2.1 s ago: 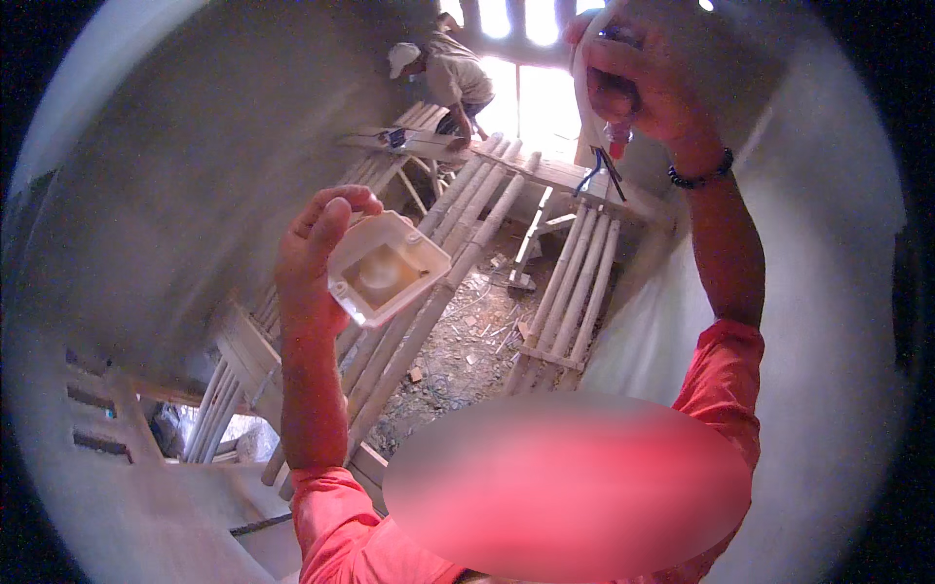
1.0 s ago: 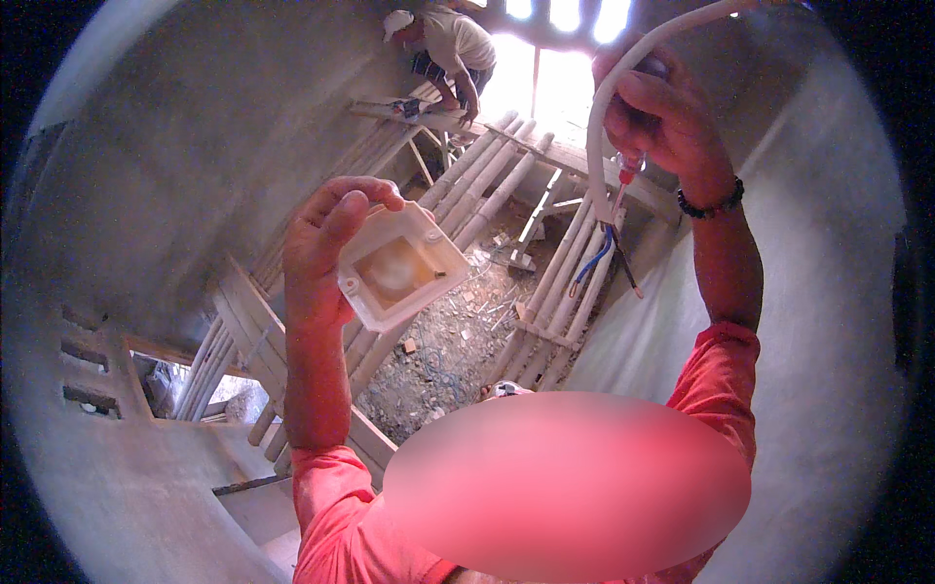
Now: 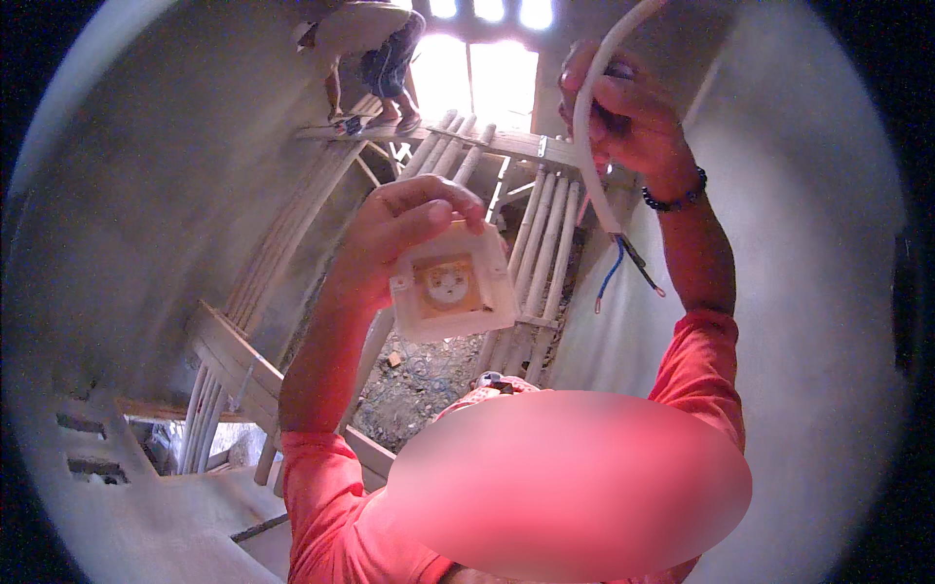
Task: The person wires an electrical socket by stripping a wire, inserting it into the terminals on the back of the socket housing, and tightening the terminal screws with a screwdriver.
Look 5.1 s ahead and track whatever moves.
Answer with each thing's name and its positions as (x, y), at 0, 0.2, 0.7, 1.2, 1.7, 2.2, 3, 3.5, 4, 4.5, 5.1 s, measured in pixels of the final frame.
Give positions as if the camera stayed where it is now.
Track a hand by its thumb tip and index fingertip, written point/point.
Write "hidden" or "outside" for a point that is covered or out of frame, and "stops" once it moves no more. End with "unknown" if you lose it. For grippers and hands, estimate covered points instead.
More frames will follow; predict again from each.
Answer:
white square socket housing: (451, 283) (447, 293) (448, 308) (418, 324) (438, 316) (441, 322) (432, 321) (428, 328) (428, 334) (418, 336) (414, 342)
purple and red screwdriver: (602, 158) (600, 172) (605, 226) (591, 269) (684, 325) (695, 366) (686, 341) (621, 361) (611, 369) (597, 368) (595, 363)
white cable with blue and black wires: (584, 99) (583, 105) (602, 116) (602, 116) (602, 116) (591, 149) (581, 134) (603, 150) (585, 129) (594, 130) (664, 76)
small metal screw: (486, 308) (482, 318) (481, 333) (446, 329) (468, 324) (471, 335) (461, 335) (459, 339) (458, 347) (449, 348) hidden
left hand: (441, 212)/(468, 210) (430, 226)/(461, 221) (430, 245)/(461, 237) (393, 283)/(406, 272) (406, 271)/(425, 262) (408, 279)/(430, 267) (395, 281)/(422, 267) (389, 286)/(418, 271) (385, 290)/(417, 274) (374, 296)/(407, 279) (368, 306)/(401, 285)
right hand: (604, 83)/(569, 86) (607, 94)/(553, 84) (603, 157)/(577, 142) (601, 210)/(600, 219) (701, 369)/(748, 335) (653, 380)/(690, 361) (653, 348)/(686, 333) (591, 409)/(618, 419) (570, 418)/(589, 403) (563, 358)/(584, 353) (564, 345)/(570, 334)

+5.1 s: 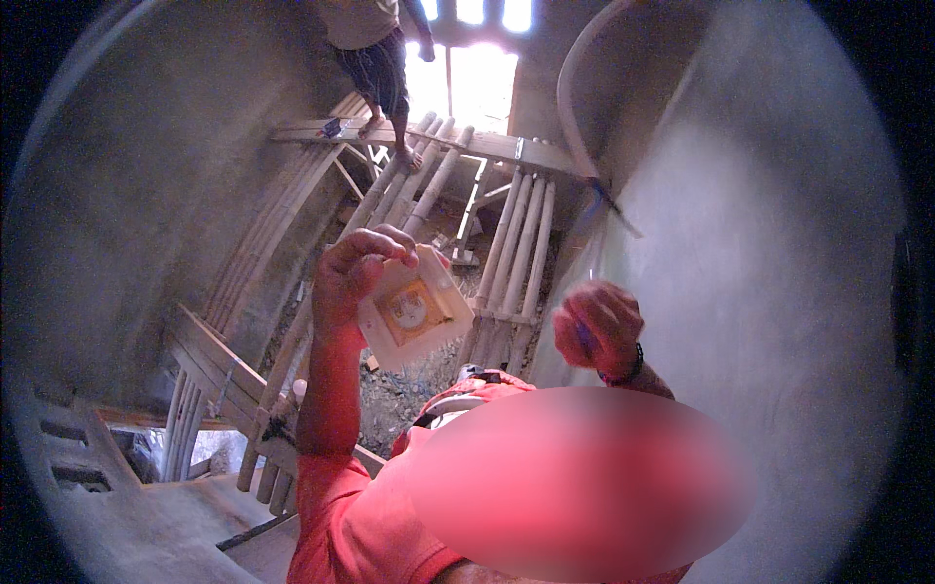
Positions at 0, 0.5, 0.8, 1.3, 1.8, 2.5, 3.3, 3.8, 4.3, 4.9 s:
white square socket housing: (413, 308) (383, 314) (377, 322) (370, 335) (370, 337) (382, 338) (370, 351) (373, 348) (364, 355) (330, 395)
purple and red screwdriver: (587, 327) (498, 332) (497, 329) (491, 332) (491, 329) (489, 335) (532, 341) (511, 328) (540, 333) (464, 323)
left hand: (370, 270)/(400, 254) (342, 278)/(369, 267) (338, 291)/(360, 279) (333, 308)/(347, 296) (330, 309)/(344, 295) (338, 318)/(355, 299) (334, 331)/(349, 320) (338, 325)/(353, 314) (332, 337)/(348, 321) (321, 393)/(322, 370)
right hand: (556, 314)/(562, 297) (486, 337)/(491, 334) (488, 331)/(491, 331) (489, 336)/(487, 335) (486, 332)/(483, 333) (478, 342)/(479, 340) (499, 327)/(497, 309) (506, 328)/(508, 327) (509, 324)/(508, 315) (452, 328)/(455, 326)

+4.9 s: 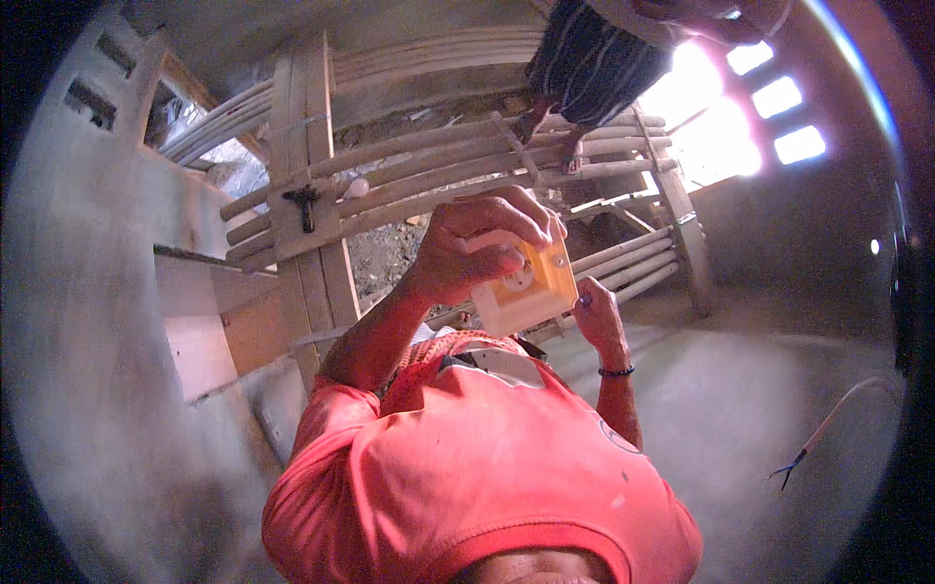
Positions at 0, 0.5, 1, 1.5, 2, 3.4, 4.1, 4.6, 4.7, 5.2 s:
white square socket housing: (523, 277) (392, 282) (363, 291) (333, 301) (357, 299) (268, 303) (302, 261) (302, 274) stops
purple and red screwdriver: (584, 304) (439, 294) (363, 317) (328, 318) (353, 307) (333, 293) stops
left hand: (521, 266)/(540, 244) (379, 260)/(388, 247) (331, 280)/(331, 265) (296, 291)/(302, 278) (325, 289)/(330, 275) (252, 300)/(256, 288) (287, 255)/(291, 247) (292, 266)/(296, 257) stops
right hand: (573, 296)/(575, 297) (452, 263)/(454, 263) (398, 260)/(400, 268) (368, 267)/(367, 270) (383, 274)/(384, 273) (358, 275)/(359, 275) (346, 286)/(349, 281) stops

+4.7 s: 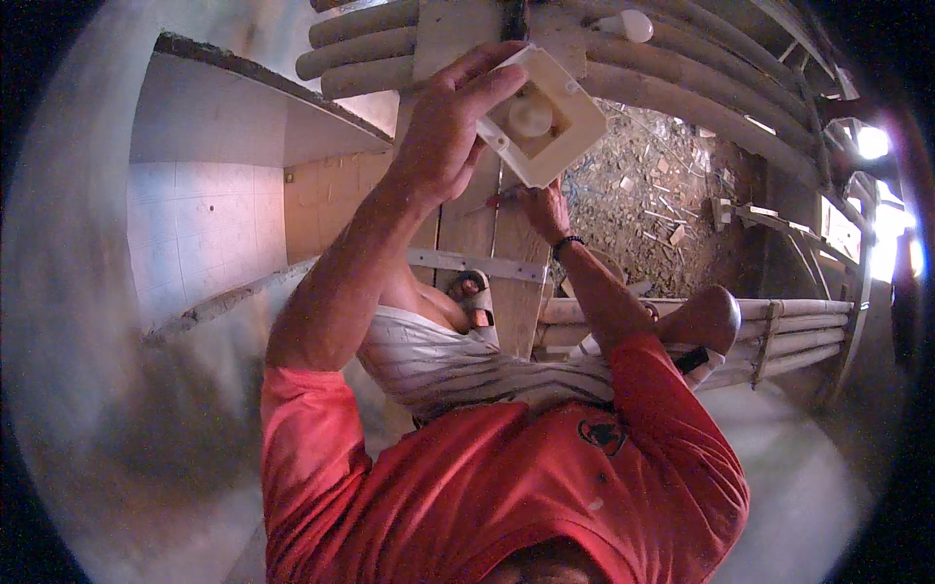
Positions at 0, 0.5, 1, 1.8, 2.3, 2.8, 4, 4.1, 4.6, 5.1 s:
white square socket housing: (538, 115) (545, 121) (513, 98) (469, 167) (464, 166) (459, 166) (389, 199) (386, 210) (388, 261) (391, 268)
left hand: (514, 69)/(526, 55) (526, 78)/(536, 57) (477, 57)/(494, 52) (462, 154)/(462, 137) (488, 187)/(493, 159) (448, 157)/(446, 136) (353, 190)/(363, 176) (351, 205)/(362, 192) (357, 259)/(365, 246) (361, 268)/(368, 255)
right hand: (518, 193)/(526, 175) (520, 193)/(527, 173) (533, 184)/(545, 166) (512, 148)/(476, 149) (482, 157)/(448, 152) (486, 157)/(459, 155) (466, 191)/(460, 201) (463, 184)/(463, 194) (453, 175)/(459, 173) (451, 180)/(458, 173)

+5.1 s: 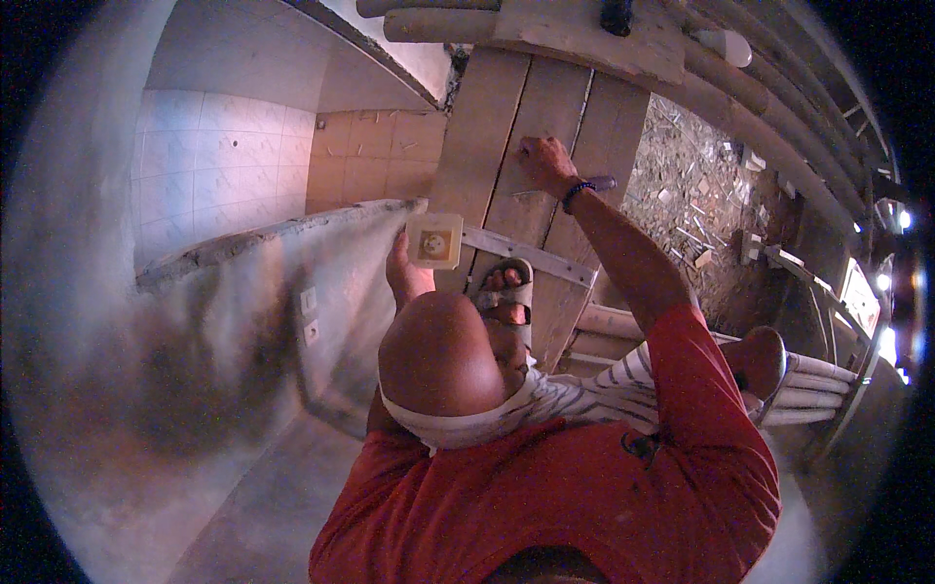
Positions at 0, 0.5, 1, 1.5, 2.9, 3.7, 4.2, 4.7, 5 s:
white square socket housing: (434, 241) (440, 243) (437, 240) (447, 225) (529, 178) (519, 211) (507, 220) (515, 235) (512, 210)
left hand: (400, 235)/(410, 221) (407, 237)/(417, 224) (404, 235)/(414, 219) (415, 216)/(429, 204) (524, 160)/(532, 146) (510, 182)/(512, 177) (504, 193)/(502, 190) (506, 193)/(501, 194) (509, 180)/(507, 177)
right hand: (517, 156)/(525, 151) (528, 167)/(525, 153) (528, 161)/(534, 162) (535, 159)/(539, 160) (564, 163)/(572, 163) (527, 173)/(531, 175) (512, 186)/(526, 191) (517, 195)/(518, 194) (513, 175)/(518, 173)

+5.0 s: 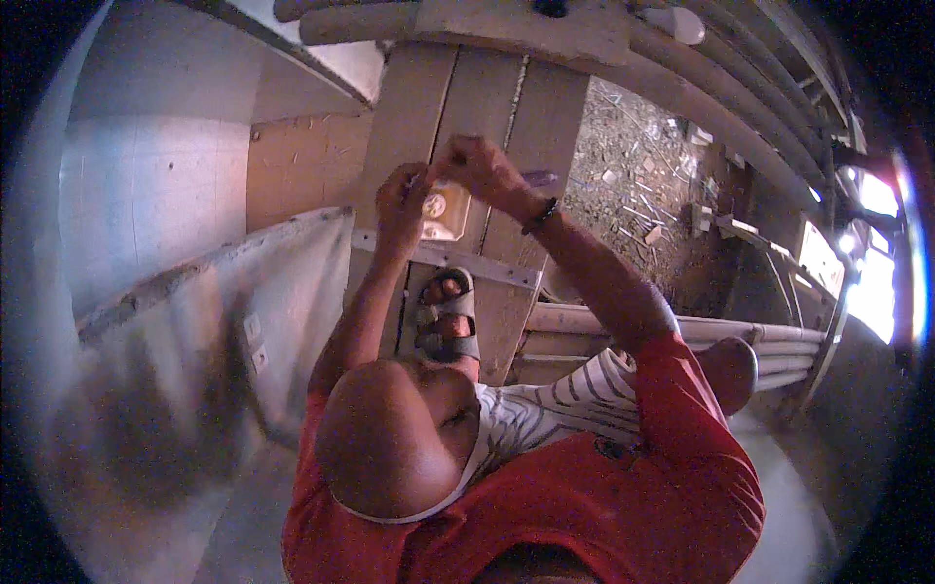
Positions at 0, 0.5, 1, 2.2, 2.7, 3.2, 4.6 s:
white square socket housing: (441, 209) (436, 225) (440, 218) (407, 169) (412, 171) stops
left hand: (435, 174)/(433, 170) (427, 185)/(434, 178) (432, 178)/(441, 174) (390, 195)/(373, 165) (398, 196)/(386, 168) (405, 193)/(390, 163) (405, 204)/(387, 170)
right hand: (439, 168)/(446, 165) (433, 179)/(428, 173) (438, 174)/(435, 168) (426, 193)/(417, 196) (416, 198)/(413, 195) (428, 201)/(422, 188) (426, 207)/(420, 196)

